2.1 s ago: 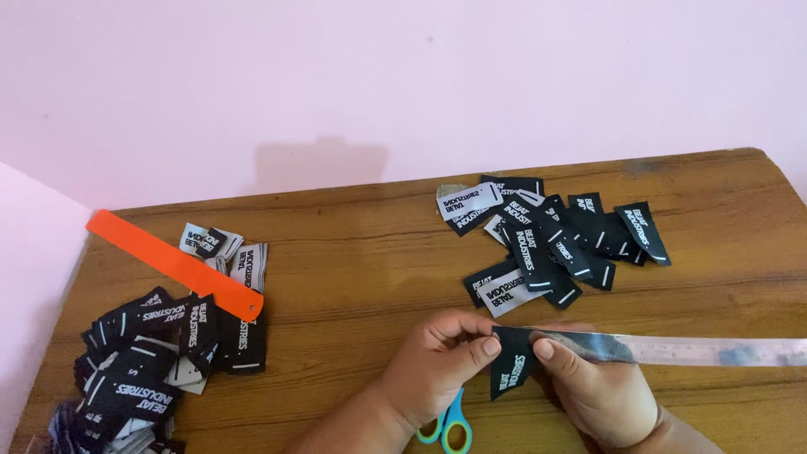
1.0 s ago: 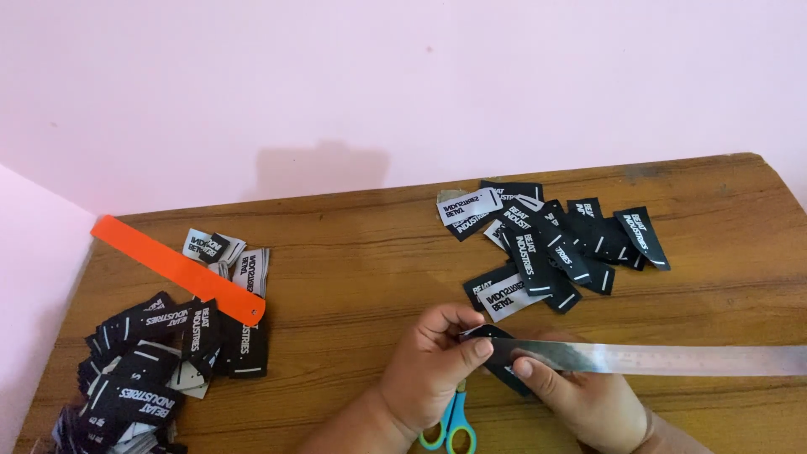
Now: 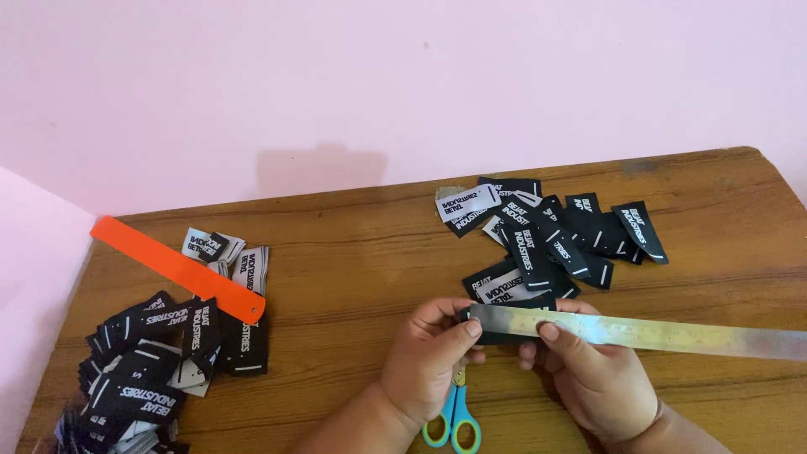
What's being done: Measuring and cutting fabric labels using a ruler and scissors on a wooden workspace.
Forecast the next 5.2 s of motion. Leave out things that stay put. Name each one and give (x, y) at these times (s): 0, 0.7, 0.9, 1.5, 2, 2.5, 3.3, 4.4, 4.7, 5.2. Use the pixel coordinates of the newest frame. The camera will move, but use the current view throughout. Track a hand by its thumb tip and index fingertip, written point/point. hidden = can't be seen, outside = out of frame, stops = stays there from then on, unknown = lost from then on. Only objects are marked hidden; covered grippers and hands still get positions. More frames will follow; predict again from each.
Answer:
black fabric label with white lettering: (511, 323) (514, 326) (510, 327) (507, 331) (507, 331) (508, 329) (508, 327) (511, 330) (511, 341) (500, 347)
left hand: (475, 325)/(474, 309) (469, 321)/(471, 312) (467, 318)/(469, 308) (463, 315)/(469, 307) (463, 313)/(470, 306) (463, 314)/(469, 306) (463, 315)/(470, 307) (465, 317)/(473, 305) (463, 327)/(471, 317) (491, 335)/(497, 305)
right hand: (551, 330)/(557, 305) (550, 329)/(558, 315) (545, 328)/(555, 319) (547, 325)/(550, 312) (546, 325)/(538, 315) (547, 324)/(546, 325) (549, 327)/(554, 317) (557, 330)/(554, 323) (561, 339)/(557, 330) (561, 323)/(545, 292)

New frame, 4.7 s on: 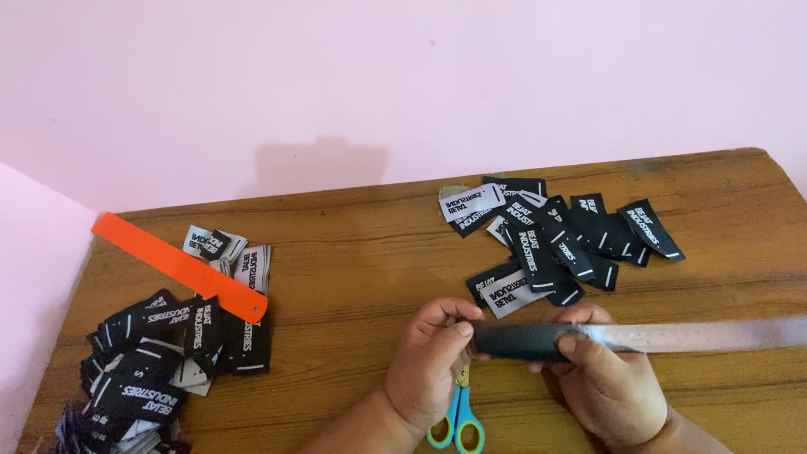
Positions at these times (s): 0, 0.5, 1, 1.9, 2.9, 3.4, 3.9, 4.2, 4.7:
steel ruler: (662, 337) (651, 340) (653, 339) (649, 343) (666, 365) (670, 358) stops
black fabric label with white lettering: (517, 343) (506, 348) (478, 334) (487, 347) (510, 364) stops
left hand: (469, 328)/(476, 318) (497, 337)/(503, 307) (463, 306)/(475, 293) (468, 314)/(469, 307) (498, 345)/(492, 333) (492, 339)/(492, 328) stops
right hand: (568, 342)/(563, 332) (568, 325)/(551, 293) (575, 325)/(562, 302) (561, 330)/(550, 306) (547, 350)/(536, 342) (543, 344)/(530, 342) stops

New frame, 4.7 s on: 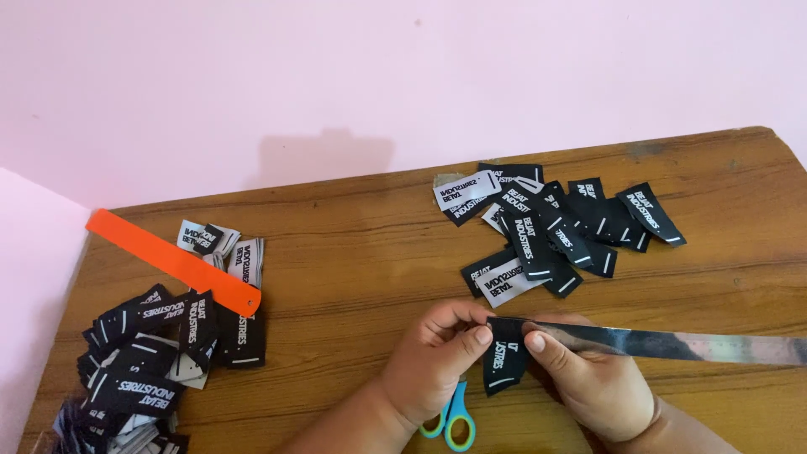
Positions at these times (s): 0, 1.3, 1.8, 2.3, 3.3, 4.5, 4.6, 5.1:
steel ruler: (668, 344) (653, 318) stops
blue-handled scissors: (456, 400) (462, 383) (479, 334) (501, 351) (530, 300) (487, 353) stops
black fabric label with white lettering: (504, 354) (438, 311) (450, 317) (470, 341) (455, 356) stops
left hand: (486, 333)/(488, 324) (420, 288)/(423, 291) (448, 299)/(441, 298) (469, 320)/(474, 314) (464, 315)/(465, 319) (461, 315)/(459, 328) stops
right hand: (537, 337)/(525, 330) (462, 445)/(460, 439) (498, 377)/(503, 373) (506, 367)/(505, 337) (523, 338)/(541, 314) (492, 399)/(465, 372) (491, 400)/(463, 370) (496, 405)/(491, 397)

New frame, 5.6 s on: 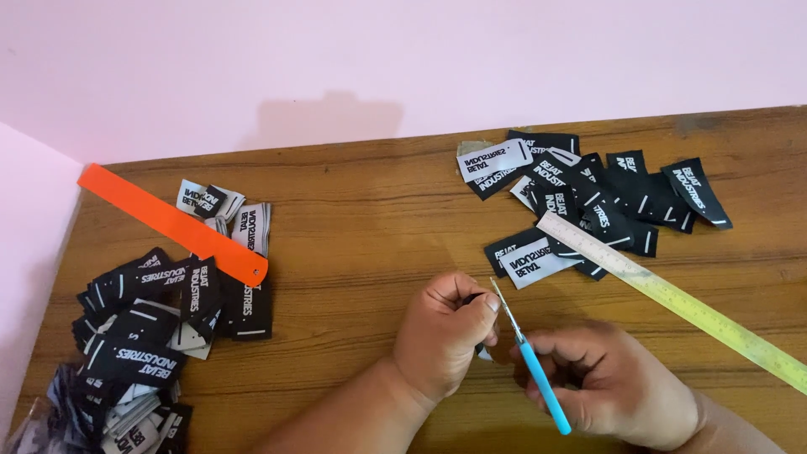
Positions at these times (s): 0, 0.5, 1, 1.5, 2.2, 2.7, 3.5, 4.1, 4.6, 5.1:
black fabric label with white lettering: (482, 346) (481, 346) (475, 337) (479, 351) (479, 356) (476, 355) stops
left hand: (494, 299)/(483, 310) (494, 299)/(483, 312) (485, 294)/(485, 303) (493, 305)/(490, 312) (493, 310)/(489, 320) (493, 309)/(481, 318) (493, 315)/(482, 323) stops
right hand: (524, 402)/(530, 396) (526, 398)/(533, 399) (536, 393)/(509, 351) (523, 401)/(524, 394) (521, 405)/(540, 405) (515, 384)/(516, 387) (547, 423)/(536, 403) (529, 416)/(517, 394) (540, 427)/(519, 390) (528, 418)/(537, 408)

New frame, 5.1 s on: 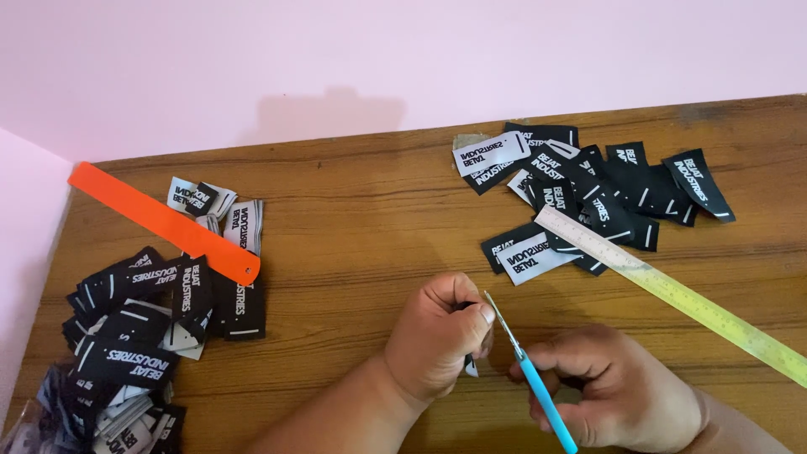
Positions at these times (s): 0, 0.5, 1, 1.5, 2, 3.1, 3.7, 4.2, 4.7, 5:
blue-handled scissors: (523, 359) (525, 362) (525, 362) (530, 350) (528, 310) (536, 348) (532, 354) stops
black fabric label with white lettering: (469, 359) (472, 364) (471, 364) (468, 360) (479, 324) (506, 343) (531, 345) (516, 323) (525, 316) (521, 308)
left hand: (487, 313)/(476, 321) (493, 317)/(477, 327) (492, 319)/(476, 326) (488, 315)/(476, 321) (485, 288)/(493, 294) (512, 313)/(516, 310) (539, 347)/(538, 335) (486, 283)/(488, 295) (497, 298)/(495, 306) (474, 275)/(478, 299)
right hand: (526, 420)/(534, 408) (528, 426)/(522, 402) (528, 421)/(539, 415) (540, 415)/(513, 374) (535, 359)/(539, 287) (515, 367)/(527, 319) (547, 344)/(548, 367) (534, 346)/(529, 342) (547, 343)/(544, 302) (565, 322)/(567, 313)

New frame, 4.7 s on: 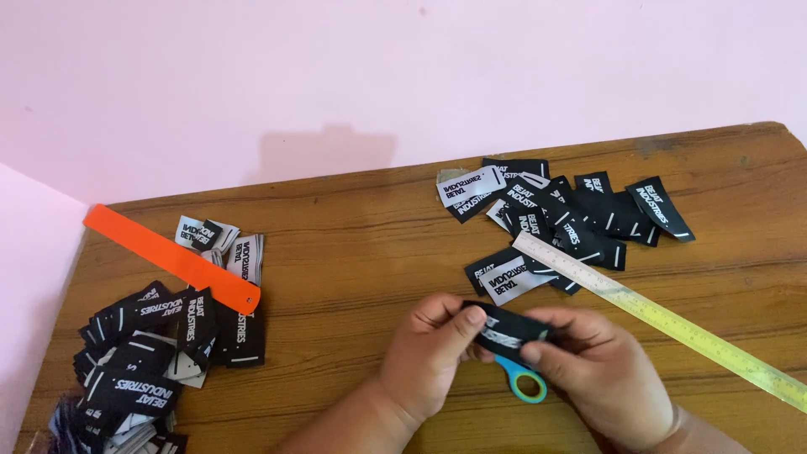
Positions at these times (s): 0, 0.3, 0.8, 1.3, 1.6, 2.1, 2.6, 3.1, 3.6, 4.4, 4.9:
blue-handled scissors: (507, 363) (507, 363) (507, 363) (507, 363) (507, 363) (507, 363) (507, 363) (507, 363) (507, 363) (507, 363) (454, 396)
black fabric label with white lettering: (506, 332) (502, 324) (506, 339) (502, 339) (504, 325) (513, 336) (523, 329) (523, 340) (516, 350) (567, 238) (550, 245)
left hand: (478, 315)/(477, 323) (457, 295)/(462, 317) (468, 305)/(468, 321) (463, 306)/(467, 323) (461, 299)/(462, 318) (462, 312)/(482, 345) (491, 330)/(474, 346) (498, 338)/(497, 342) (485, 323)/(470, 352) (507, 345)/(502, 351) (283, 276)/(265, 266)
right hand: (527, 357)/(524, 318) (545, 337)/(546, 328) (557, 335)/(543, 330) (547, 336)/(538, 336) (528, 345)/(519, 362) (548, 331)/(536, 327) (561, 322)/(552, 318) (551, 330)/(544, 329) (551, 335)/(563, 380) (570, 313)/(555, 290) (488, 384)/(482, 358)

